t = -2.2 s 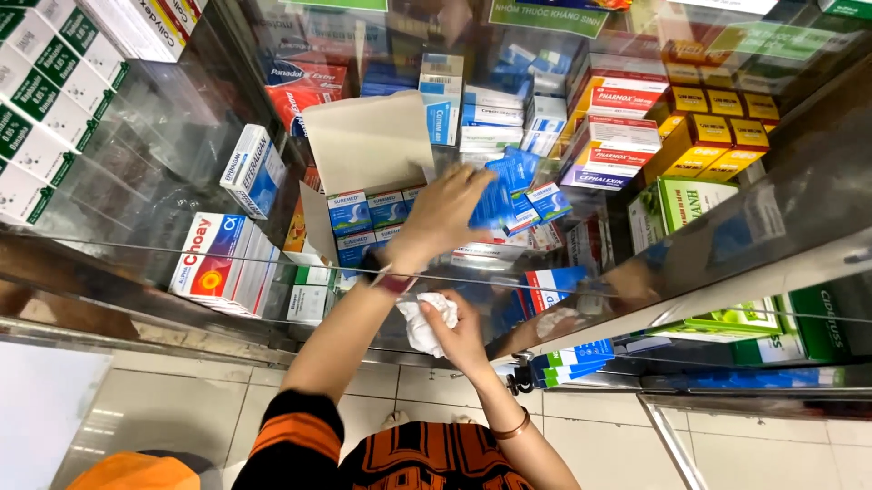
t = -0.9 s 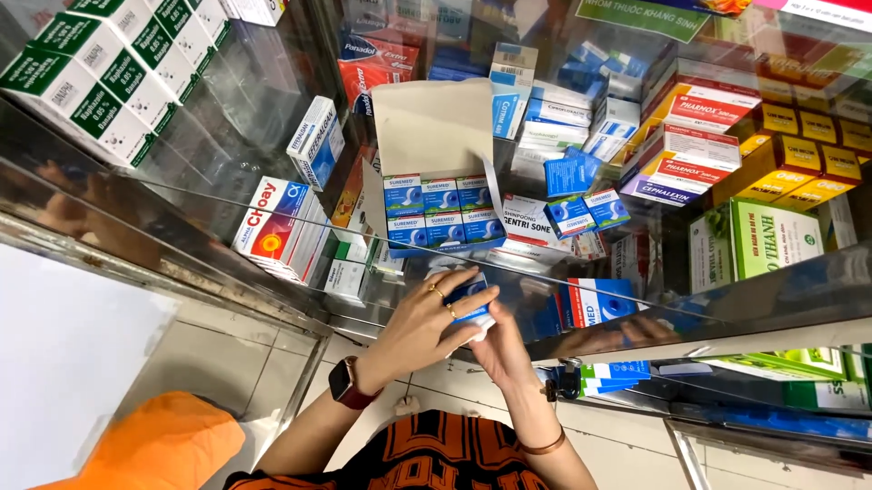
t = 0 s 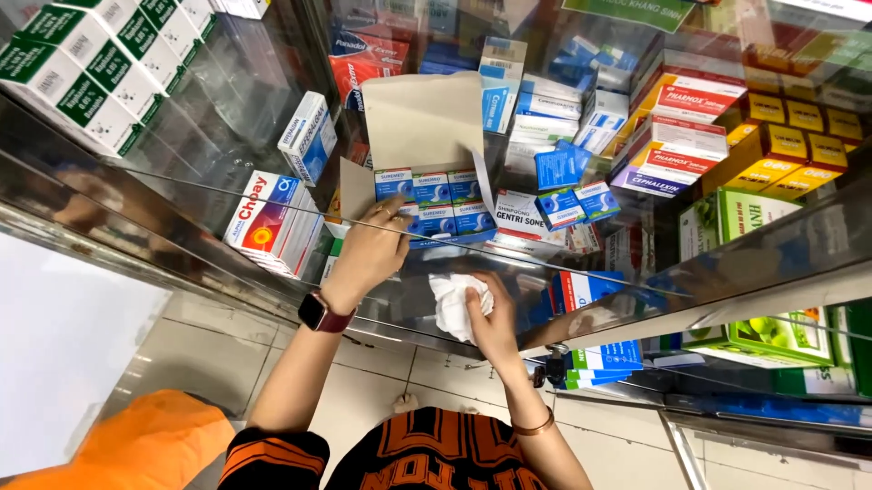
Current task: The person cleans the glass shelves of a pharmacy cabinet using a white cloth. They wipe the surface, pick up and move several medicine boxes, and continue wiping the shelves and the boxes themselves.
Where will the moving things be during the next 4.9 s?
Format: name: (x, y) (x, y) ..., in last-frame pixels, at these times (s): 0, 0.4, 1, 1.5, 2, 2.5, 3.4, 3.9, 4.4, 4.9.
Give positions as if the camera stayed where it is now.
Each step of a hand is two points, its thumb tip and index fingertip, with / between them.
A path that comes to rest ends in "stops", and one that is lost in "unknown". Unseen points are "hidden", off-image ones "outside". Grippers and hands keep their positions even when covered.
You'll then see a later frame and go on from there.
white cloth: (456, 304) (455, 304) (452, 304) (463, 314) (461, 311) (458, 333) (473, 321) (469, 303) (464, 305) (462, 308)
small blue Suremed box: (560, 167) (560, 167) (560, 167) (567, 161) (482, 260) (459, 305) (456, 295) (433, 211) (438, 189) (436, 185)
left hand: (405, 239)/(410, 224) (389, 210)/(398, 196) (506, 201)/(506, 168) (556, 180)/(567, 150) (471, 286)/(490, 214) (439, 328)/(461, 277) (445, 314)/(453, 264) (434, 232)/(442, 190) (428, 199)/(434, 185) (504, 179)/(506, 152)

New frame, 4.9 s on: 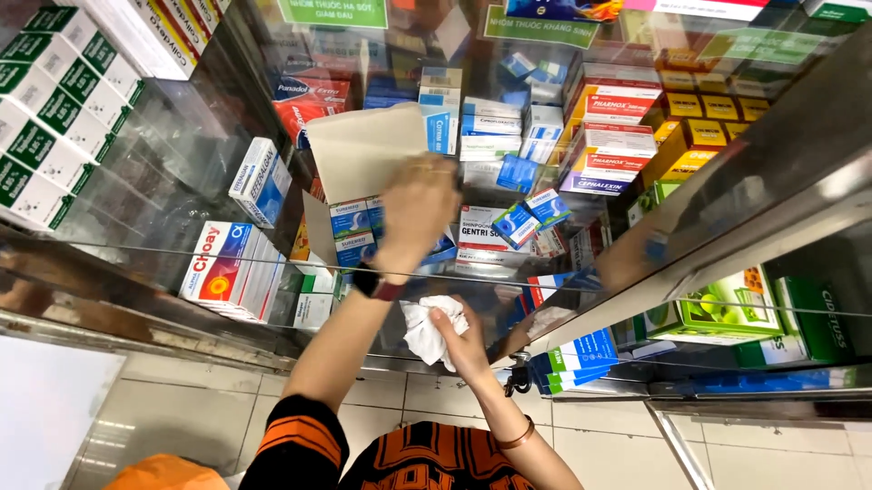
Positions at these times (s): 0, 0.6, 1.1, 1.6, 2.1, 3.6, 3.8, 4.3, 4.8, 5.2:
white cloth: (432, 328) (439, 329) (419, 298) (449, 325) (424, 293) (434, 300) (430, 301) (442, 287) (435, 252) (447, 296)
small blue Suremed box: (515, 226) (507, 235) (394, 315) (434, 298) (389, 213) (395, 233) stops
small blue Suremed box: (516, 173) (516, 173) (516, 173) (516, 173) (516, 173) (519, 162) (522, 171) (440, 217) (424, 301) (419, 311)
left hand: (455, 196)/(453, 170) (496, 269)/(503, 201) (415, 333)/(396, 256) (426, 325)/(400, 275) (387, 215)/(373, 193) (514, 199)/(535, 171) (507, 188)/(523, 166) (423, 222)/(429, 195) (406, 305)/(421, 293) (385, 304)/(393, 296)
right hand: (435, 310)/(431, 307) (451, 302)/(445, 291) (425, 317)/(416, 297) (443, 299)/(445, 279) (420, 291)/(434, 259) (419, 301)/(424, 276) (419, 299)/(425, 271) (444, 292)/(458, 268) (433, 285)/(422, 264) (421, 320)/(424, 285)

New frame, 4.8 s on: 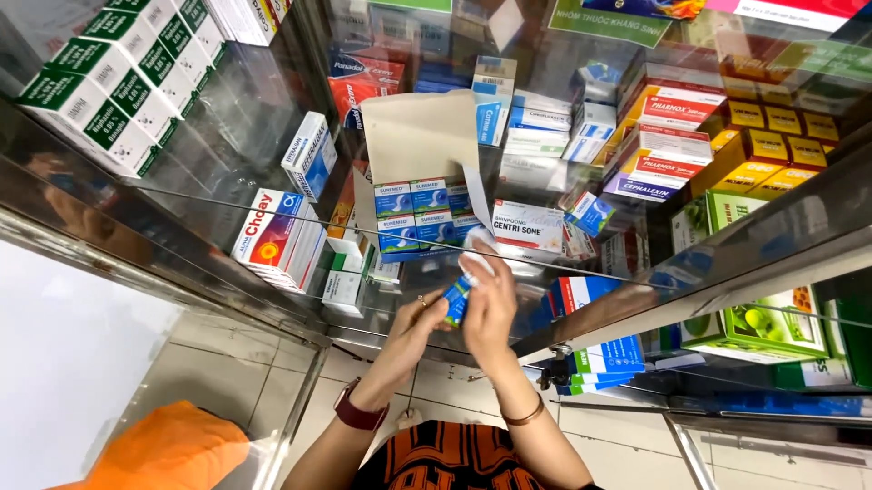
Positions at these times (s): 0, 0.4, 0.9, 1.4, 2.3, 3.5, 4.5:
white cloth: (477, 250) (481, 295) (483, 318) (459, 293) hidden (475, 326) (473, 318)
small blue Suremed box: (456, 298) (453, 307) (452, 328) (453, 200) (453, 191) stops
small blue Suremed box: (590, 214) (590, 214) (590, 214) (590, 214) (590, 211) (471, 288) (447, 328)
left hand: (439, 301)/(453, 291) (420, 298)/(428, 291) (444, 355)/(456, 291) (459, 212)/(449, 184) (594, 250)/(604, 197) (471, 317)/(460, 249) (445, 354)/(442, 298)
right hand: (473, 283)/(462, 261) (455, 317)/(458, 283) (469, 312)/(465, 308) (457, 299)/(457, 257) (448, 305)/(455, 282) (490, 287)/(467, 272) (474, 309)/(459, 294)

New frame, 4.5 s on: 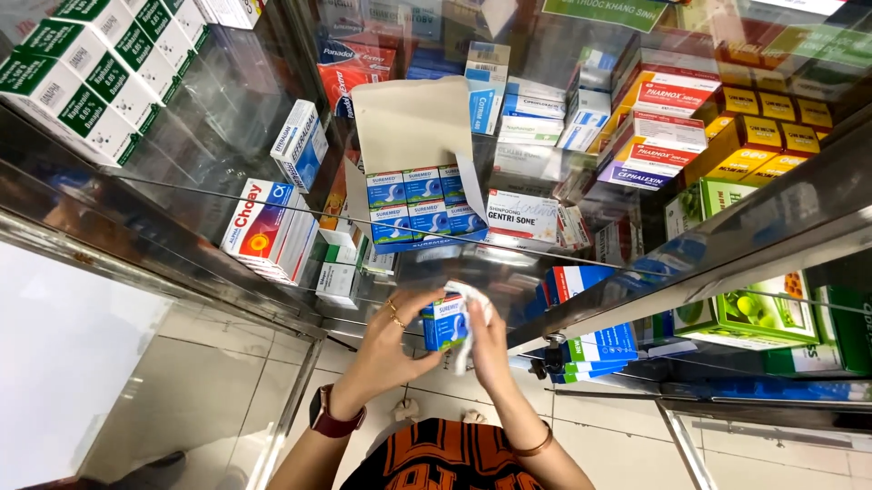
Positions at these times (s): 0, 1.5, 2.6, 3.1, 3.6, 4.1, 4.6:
large blue Suremed carton: (422, 199) (422, 199) (424, 205) (433, 247) (436, 250) (437, 256) (440, 257)
small blue Suremed box: (446, 323) (457, 225) (461, 221) hidden hidden hidden hidden
left hand: (443, 349)/(440, 292) (463, 233)/(451, 214) (437, 263)/(445, 251) (348, 273)/(337, 259) (423, 239)/(375, 171) (405, 275)/(400, 253) (406, 291)/(406, 274)
right hand: (473, 304)/(457, 289) (473, 304)/(463, 304) (469, 308)/(466, 301) (447, 320)/(451, 277) (449, 343)/(431, 300) (448, 347)/(439, 308) (454, 345)/(453, 309)

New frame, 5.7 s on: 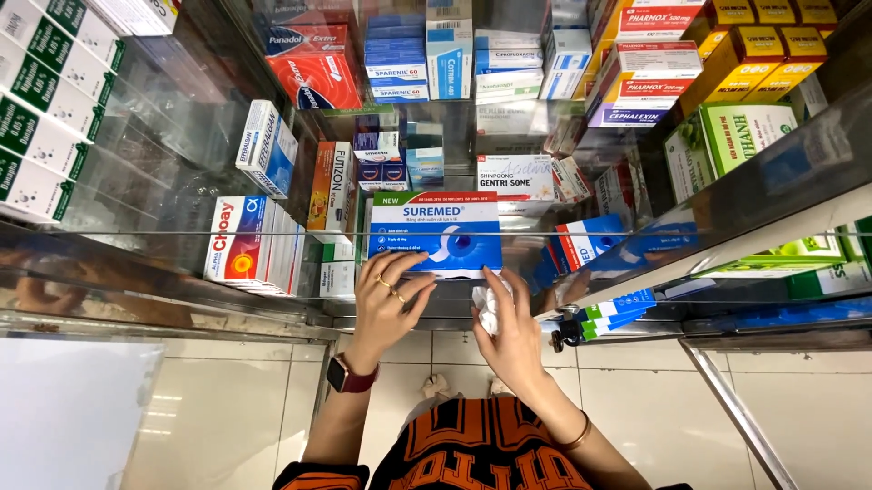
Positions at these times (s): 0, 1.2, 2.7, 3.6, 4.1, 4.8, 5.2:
white cloth: (485, 308) (481, 308) (477, 300) (480, 300) (422, 267) (486, 226) (459, 310)
large blue Suremed carton: (435, 234) (429, 234) (431, 236) (431, 234) (435, 228) (422, 273) (336, 369)
left hand: (433, 286)/(429, 278) (440, 288)/(433, 281) (432, 281)/(417, 291) (436, 275)/(427, 256) (410, 282)/(391, 197) (425, 332)/(367, 261) (220, 437)/(211, 420)
right hand: (477, 316)/(488, 270) (472, 332)/(483, 275) (466, 332)/(465, 271) (466, 331)/(466, 272) (408, 290)/(409, 250) (450, 247)/(444, 214) (463, 309)/(450, 294)

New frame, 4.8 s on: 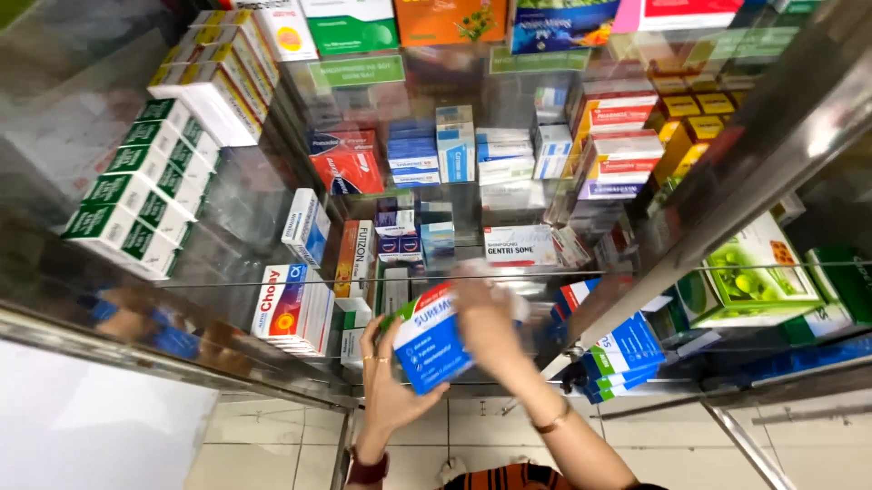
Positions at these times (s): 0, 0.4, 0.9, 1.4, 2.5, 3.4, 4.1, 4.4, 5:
white cloth: (493, 289) (473, 367) (583, 192) (324, 377) (455, 433) (658, 449) (512, 440) (449, 394) (434, 388)
large blue Suremed carton: (439, 338) (360, 427) (338, 114) (358, 111) hidden (333, 129) hidden hidden hidden
large blue Suremed carton: (621, 347) (621, 347) (621, 347) (621, 347) (621, 347) (617, 382) (405, 475) (386, 361) (407, 349)
left hand: (443, 385)/(393, 318) (272, 463)/(266, 448) (296, 168)/(217, 120) (313, 167)/(248, 89) unknown
right hand: (463, 308)/(457, 279) (477, 365)/(464, 352) (510, 259)/(523, 212) (371, 415)/(307, 399) (468, 446)/(451, 441) (621, 433)/(661, 375) outside/(457, 415) (428, 398)/(430, 353) (416, 423)/(428, 328)

